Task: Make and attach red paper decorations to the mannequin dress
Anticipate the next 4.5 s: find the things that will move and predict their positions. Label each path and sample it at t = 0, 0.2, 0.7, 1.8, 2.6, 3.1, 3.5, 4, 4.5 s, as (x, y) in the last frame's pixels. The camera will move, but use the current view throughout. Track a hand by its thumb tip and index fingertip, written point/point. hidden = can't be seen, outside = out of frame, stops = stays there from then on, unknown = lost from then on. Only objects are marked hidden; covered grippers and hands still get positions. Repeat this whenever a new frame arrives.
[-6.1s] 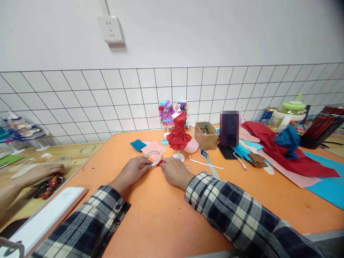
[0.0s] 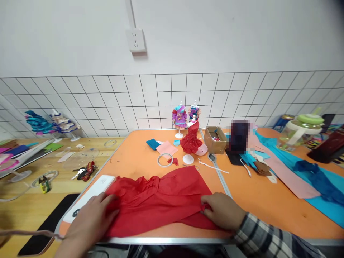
large red paper sheet: (159, 203) (159, 200) (162, 209) (159, 194) (165, 194) (165, 194) (163, 194) (164, 198) (165, 199)
right hand: (206, 210)/(205, 210) (205, 210)/(204, 209) (207, 209)/(199, 199) (203, 211)/(194, 189) (209, 206)/(207, 204) (204, 207)/(201, 210) (206, 232)/(198, 211) (206, 207)/(204, 207) (208, 206)/(205, 204)

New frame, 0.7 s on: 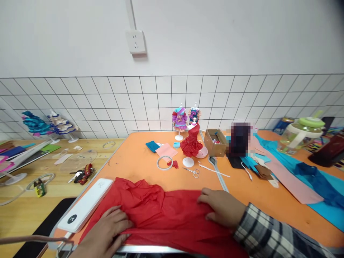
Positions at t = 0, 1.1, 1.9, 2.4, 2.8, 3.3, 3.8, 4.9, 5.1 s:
large red paper sheet: (161, 214) (158, 198) (164, 198) (164, 198) (163, 198) (163, 202) (165, 203) (163, 207) (137, 209)
right hand: (208, 214)/(200, 204) (203, 216)/(194, 193) (209, 211)/(208, 209) (204, 212)/(201, 214) (207, 239)/(199, 216) (207, 212)/(205, 212) (209, 211)/(206, 208) (207, 218)/(202, 212) (208, 210)/(200, 209)

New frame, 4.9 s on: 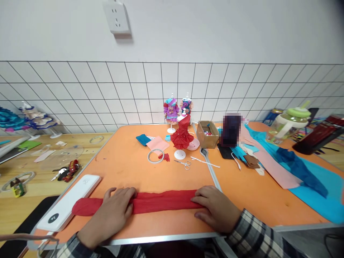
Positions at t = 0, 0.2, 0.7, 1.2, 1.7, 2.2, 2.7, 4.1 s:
large red paper sheet: (153, 201) (124, 206) (128, 201) (153, 183) (172, 166) (173, 166) (117, 188) (114, 197)
small silver scissors: (184, 163) (184, 163) (184, 163) (186, 165) (188, 167) (189, 169) (194, 170) hidden
left hand: (131, 202)/(138, 197) (156, 204)/(166, 190) (187, 194)/(185, 183) (172, 165)/(171, 175) (170, 165)/(167, 175) (170, 165)/(169, 172) (160, 177)/(163, 179) (170, 188)/(174, 189)
right hand: (197, 209)/(192, 204) (197, 201)/(191, 201) (197, 188)/(192, 186) (190, 163)/(187, 164) (193, 169)/(190, 170) (183, 169)/(186, 173) (202, 168)/(200, 172) (179, 165)/(176, 164)

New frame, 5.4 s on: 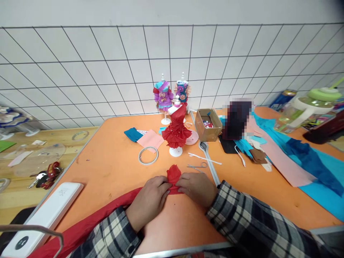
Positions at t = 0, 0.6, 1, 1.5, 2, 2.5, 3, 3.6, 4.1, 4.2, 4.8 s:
large red paper sheet: (110, 209) (113, 207) (115, 204) (113, 206) (103, 215) (85, 219) (79, 222) (90, 217) (90, 216) (90, 217) (87, 219)
small silver scissors: (198, 166) (198, 166) (198, 166) (198, 166) (198, 169) (198, 171) (181, 183) (173, 187) stops
left hand: (169, 190)/(173, 188) (168, 190)/(171, 186) (167, 194)/(168, 193) (167, 193)/(169, 192) (161, 183)/(160, 191) (162, 168)/(159, 176) (157, 164)/(156, 173) (164, 172)/(161, 182) (167, 176)/(167, 183) (166, 175)/(165, 183) (165, 176)/(163, 187)
right hand: (179, 188)/(177, 187) (180, 185)/(176, 184) (183, 191)/(180, 184) (179, 196)/(176, 187) (195, 175)/(188, 170) (207, 174)/(203, 175) (181, 189)/(178, 184) (168, 199)/(173, 191) (169, 199)/(174, 192) (169, 199)/(172, 193) (169, 200)/(170, 196)

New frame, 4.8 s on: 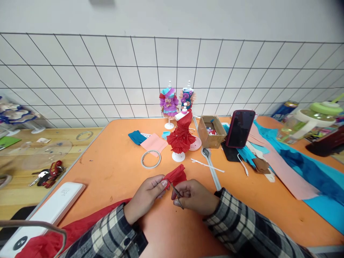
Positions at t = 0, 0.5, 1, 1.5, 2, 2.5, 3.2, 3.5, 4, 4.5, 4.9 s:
large red paper sheet: (91, 221) (90, 222) (91, 220) (89, 221) (90, 221) (87, 223) (89, 234) (93, 231) (99, 229) stops
small silver scissors: (177, 193) (176, 195) (179, 194) (181, 197) (180, 197) (182, 202) (210, 185) stops
folded red paper cutting: hidden hidden hidden hidden hidden (182, 187) (182, 187) (182, 187) (172, 202) (174, 203) (169, 193)
left hand: (169, 181)/(166, 192) (171, 185)/(168, 196) (173, 187)/(166, 199) (175, 191)/(173, 204) (176, 193)/(173, 205) (177, 197)/(174, 209) (162, 215)/(168, 197) (159, 211)/(167, 204) (162, 211)/(171, 200) (164, 210)/(173, 203) (164, 210)/(164, 208)
right hand: (172, 206)/(173, 202) (171, 210)/(173, 203) (175, 209)/(174, 206) (177, 215)/(174, 209) (177, 214)/(176, 212) (184, 224)/(180, 214) (205, 186)/(204, 181) (180, 194)/(183, 189) (181, 199)/(178, 198) (177, 214)/(180, 204) (179, 207)/(180, 203)

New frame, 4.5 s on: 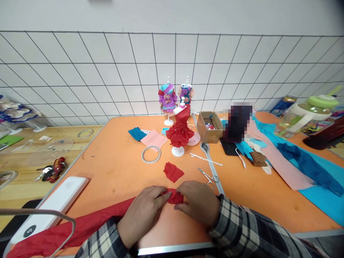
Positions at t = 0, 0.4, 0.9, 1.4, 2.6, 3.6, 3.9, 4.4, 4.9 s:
large red paper sheet: (102, 217) (101, 218) (100, 218) (160, 159) (85, 208) (95, 200) (94, 198) (94, 197) (97, 194)
small silver scissors: (208, 178) (208, 178) (208, 178) (204, 174) (198, 172) (174, 179) stops
folded red paper cutting: (172, 191) (167, 183) stops
left hand: (164, 201)/(172, 195) (164, 201)/(163, 199) (160, 200)/(161, 202) (154, 164)/(152, 171) (160, 160)/(158, 170) (169, 169)/(166, 180) (169, 171)/(167, 181) (169, 172)/(168, 181) (169, 174)/(165, 184)
right hand: (176, 205)/(179, 196) (179, 198)/(180, 195) (179, 197)/(180, 195) (208, 177)/(207, 177) (198, 181)/(197, 174) (171, 190)/(175, 187) (171, 190)/(173, 189) stops

